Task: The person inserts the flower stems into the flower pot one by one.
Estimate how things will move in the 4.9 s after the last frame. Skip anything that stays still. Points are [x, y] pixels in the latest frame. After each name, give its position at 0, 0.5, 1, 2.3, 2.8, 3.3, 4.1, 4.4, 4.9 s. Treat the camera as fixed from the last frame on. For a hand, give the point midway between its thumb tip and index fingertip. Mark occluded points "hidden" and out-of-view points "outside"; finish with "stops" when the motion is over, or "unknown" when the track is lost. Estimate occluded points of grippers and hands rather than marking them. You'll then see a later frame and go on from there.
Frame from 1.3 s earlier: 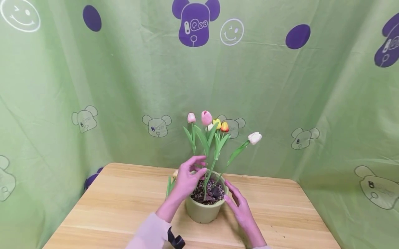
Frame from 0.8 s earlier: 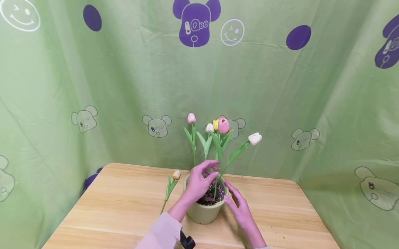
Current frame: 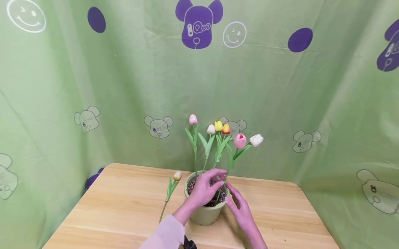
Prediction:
left hand: [235, 176] [236, 181] [234, 183] [233, 185] [234, 184] [229, 179] [179, 186] [175, 201] [173, 208]

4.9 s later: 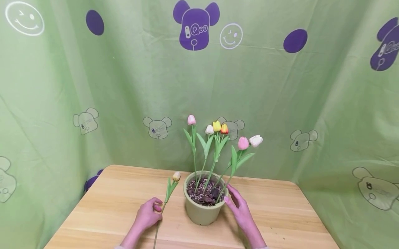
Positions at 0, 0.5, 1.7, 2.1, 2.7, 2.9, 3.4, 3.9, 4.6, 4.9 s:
cream tulip with green stem: [166, 201] [163, 202] [164, 177] [170, 166] [191, 153] [195, 151] [202, 155] [206, 160] [213, 164] [215, 167]
left hand: [172, 209] [170, 212] [173, 191] [179, 181] [201, 169] [205, 167] [211, 171] [214, 175] [218, 179] [219, 182]

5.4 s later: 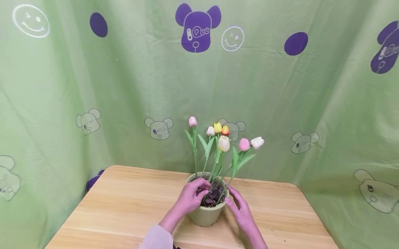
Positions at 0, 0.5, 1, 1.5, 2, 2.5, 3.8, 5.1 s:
cream tulip with green stem: [216, 171] [214, 170] [212, 166] [210, 165] [209, 166] [209, 167] [212, 166] [213, 166]
left hand: [219, 188] [217, 188] [217, 186] [217, 180] [216, 182] [215, 183] [216, 181] [199, 187]

